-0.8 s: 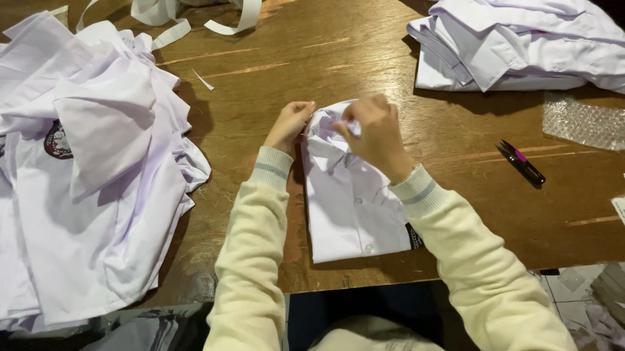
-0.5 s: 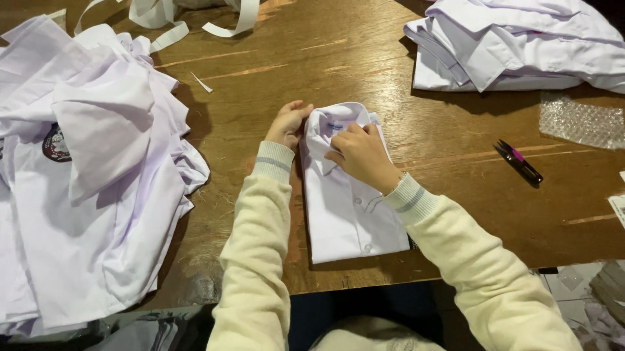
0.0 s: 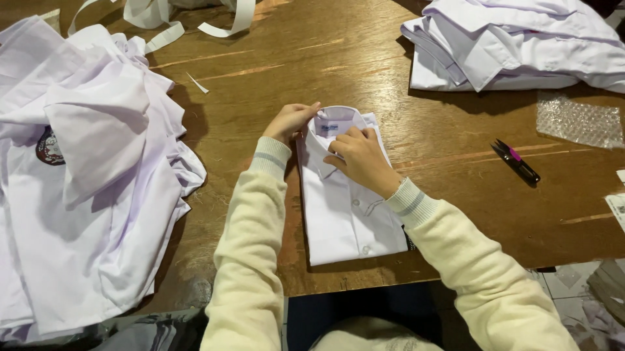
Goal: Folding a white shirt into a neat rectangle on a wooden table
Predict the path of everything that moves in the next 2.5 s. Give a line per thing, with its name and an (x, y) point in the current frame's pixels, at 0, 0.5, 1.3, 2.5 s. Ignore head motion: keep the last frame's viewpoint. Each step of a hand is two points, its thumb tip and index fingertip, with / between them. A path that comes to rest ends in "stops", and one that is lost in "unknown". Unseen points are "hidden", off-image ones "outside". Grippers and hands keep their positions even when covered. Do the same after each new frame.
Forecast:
left hand: (322, 106)/(317, 113) (338, 108)/(334, 115) (329, 101)/(323, 101) (313, 132)/(324, 113)
right hand: (326, 160)/(335, 154) (351, 117)/(356, 114) (359, 109)/(357, 110) (357, 102)/(356, 107)

